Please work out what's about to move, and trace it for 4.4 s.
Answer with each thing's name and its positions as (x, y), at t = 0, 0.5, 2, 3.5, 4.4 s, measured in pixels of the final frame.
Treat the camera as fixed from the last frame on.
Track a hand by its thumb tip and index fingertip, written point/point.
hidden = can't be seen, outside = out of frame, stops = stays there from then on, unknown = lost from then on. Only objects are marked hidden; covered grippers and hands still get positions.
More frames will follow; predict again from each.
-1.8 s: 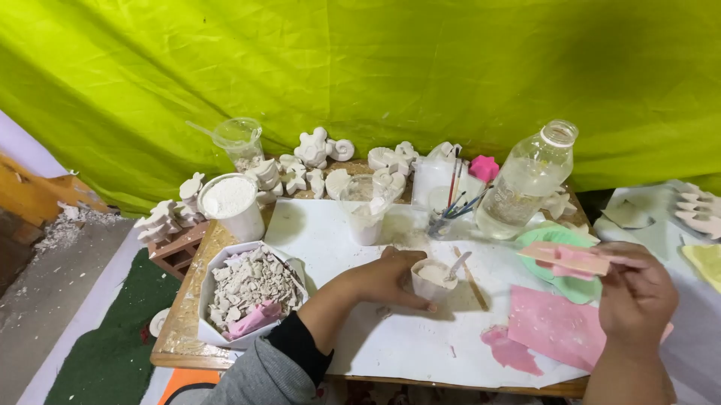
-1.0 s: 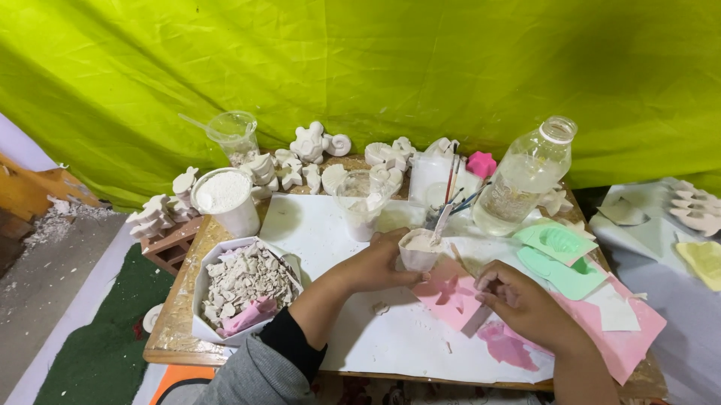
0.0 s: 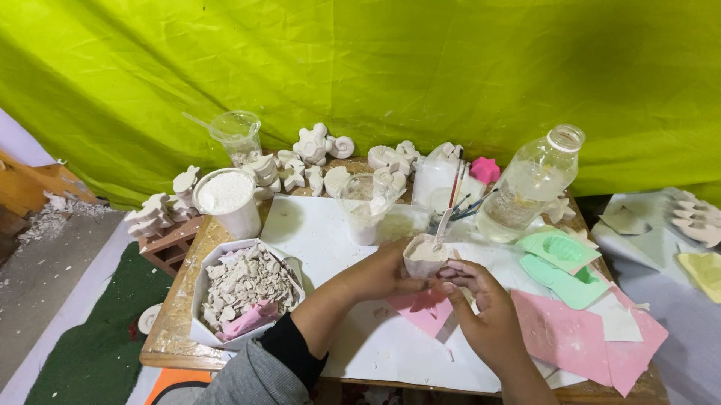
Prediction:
small white plaster mixing cup: (427, 256) (426, 261) (420, 271) (413, 276) (412, 278)
white plastic spoon: (442, 230) (446, 240) (446, 271) (444, 277) (443, 282)
left hand: (433, 287)/(441, 252) (433, 291)/(447, 259) (415, 295)/(426, 270) (405, 299)/(410, 272) (407, 299)/(410, 272)
right hand: (446, 288)/(448, 262) (475, 264)/(471, 232) (456, 275)/(451, 269) (457, 280)/(453, 275) (460, 285)/(459, 280)

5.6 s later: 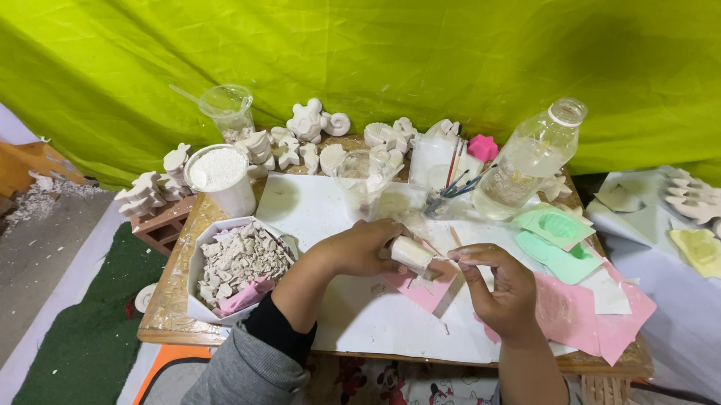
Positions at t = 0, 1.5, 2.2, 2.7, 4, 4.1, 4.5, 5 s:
small white plaster mixing cup: (411, 255) (410, 241) (405, 228) (404, 220) (404, 222) (406, 224) (420, 242) (427, 251)
white plastic spoon: (444, 259) (490, 253) (448, 264) (448, 265) (443, 265) (448, 264) (447, 247) (445, 256)
left hand: (404, 275)/(405, 249) (401, 259)/(407, 232) (409, 254)/(411, 227) (411, 244)/(408, 216) (408, 244)/(408, 218) (404, 242)/(409, 214) (422, 260)/(434, 230) (433, 269)/(441, 242)
right hand: (466, 264)/(465, 263) (525, 246)/(530, 250) (462, 256)/(462, 256) (460, 257)/(458, 258) (457, 259)/(454, 257) (462, 258)/(461, 256) (469, 267)/(467, 266) (458, 262)/(454, 262)

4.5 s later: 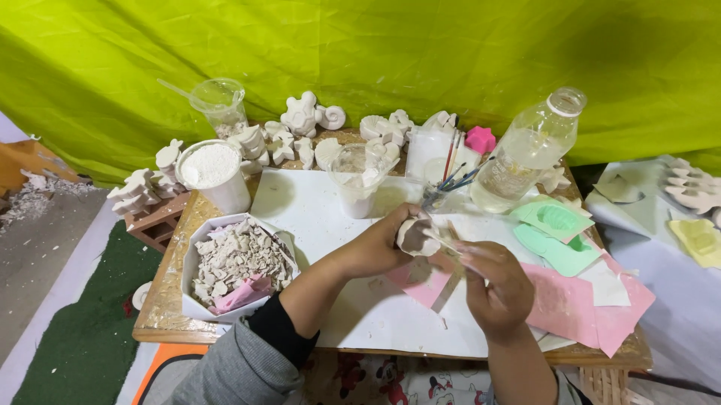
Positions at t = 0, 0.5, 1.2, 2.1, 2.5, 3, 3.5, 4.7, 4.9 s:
small white plaster mixing cup: (417, 237) (424, 246) (421, 244) (407, 222) (411, 221) (419, 224) (412, 217) (420, 219) (425, 222)
pink silicone star mold: (422, 278) (422, 278) (422, 278) (418, 271) (435, 266) (465, 257) (478, 255) stops
white plastic spoon: (444, 242) (442, 252) (440, 256) (434, 230) (437, 226) (448, 232) (439, 222) (449, 224) (454, 225)
left hand: (419, 256)/(431, 225) (430, 265)/(438, 237) (426, 257)/(434, 234) (409, 244)/(410, 223) (415, 243)/(413, 218) (429, 250)/(426, 221) (421, 241)/(421, 210) (419, 244)/(426, 205) (417, 246)/(432, 212)
right hand: (467, 262)/(464, 261) (455, 257)/(451, 257) (450, 259)/(448, 260) (452, 263)/(447, 240) (466, 256)/(470, 220) (498, 246)/(509, 214) (515, 244)/(526, 217) (541, 140)/(606, 112) (510, 155)/(583, 125)

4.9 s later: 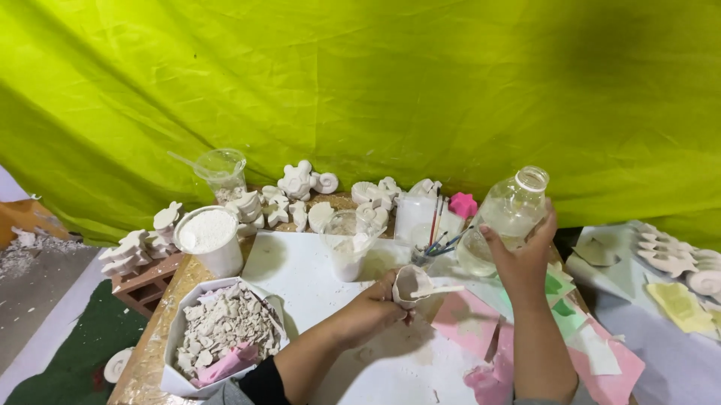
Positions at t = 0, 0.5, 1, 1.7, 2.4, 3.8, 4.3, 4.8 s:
small white plaster mixing cup: (411, 287) (426, 285) (431, 296) (429, 292) stops
white plastic spoon: (439, 290) (465, 280) (473, 294) (470, 287) (468, 287) (465, 291) stops
clear plastic water bottle: (504, 220) (504, 219) (507, 226) (494, 242) stops
left hand: (404, 312)/(418, 277) (421, 314)/(429, 288) (427, 328)/(436, 298) (425, 324)/(433, 298) (424, 322)/(435, 294) stops
right hand: (486, 225)/(547, 199) (479, 230)/(524, 208) (479, 239)/(532, 215) (480, 240)/(514, 231) (486, 244)/(512, 234) (491, 247)/(508, 239) (495, 245)/(506, 239) (488, 245)/(507, 238)

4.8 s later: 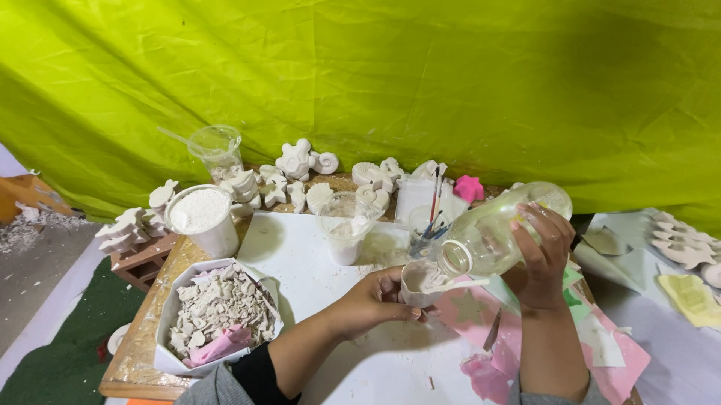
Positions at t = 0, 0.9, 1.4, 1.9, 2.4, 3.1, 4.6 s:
small white plaster mixing cup: (424, 283) (424, 289) (416, 289) (412, 281) (410, 278) (412, 284) (416, 288)
white plastic spoon: (464, 283) (460, 292) (445, 296) (440, 285) (428, 280) (426, 278) (422, 282)
clear plastic water bottle: (505, 230) (528, 211) (515, 209) stops
left hand: (419, 314)/(433, 281) (414, 316)/(430, 288) (422, 323)/(429, 285) (423, 310)/(426, 272) (418, 304)/(419, 272) (422, 308)/(424, 276) (423, 315)/(428, 285)
right hand: (493, 234)/(514, 227) (495, 216)/(564, 200) (481, 218)/(542, 197) (541, 227)/(578, 218) (436, 286)/(431, 282) (428, 287)/(421, 269) (424, 278)/(422, 277)

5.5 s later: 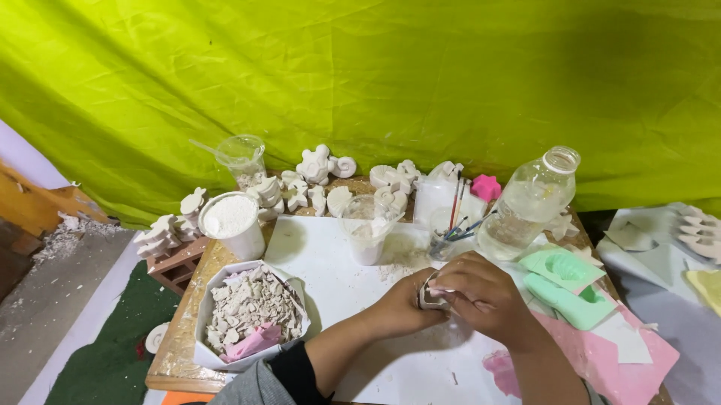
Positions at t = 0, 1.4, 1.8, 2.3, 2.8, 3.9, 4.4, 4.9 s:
white plastic spoon: (437, 289) (451, 273) (448, 289) (450, 275) (450, 273) (458, 272) (454, 280) (453, 273)
left hand: (445, 315)/(445, 293) (453, 311)/(455, 283) (449, 313)/(450, 288) (454, 306)/(454, 278) (450, 304)/(451, 277) (452, 311)/(455, 282) (451, 315)/(454, 287) (453, 312)/(458, 282)
right hand: (437, 292)/(432, 286) (451, 264)/(443, 262) (445, 285)/(438, 287) (449, 267)/(443, 265) (450, 268)/(444, 263) (455, 264)/(451, 261) (453, 272)/(445, 271) (453, 265)/(444, 256)

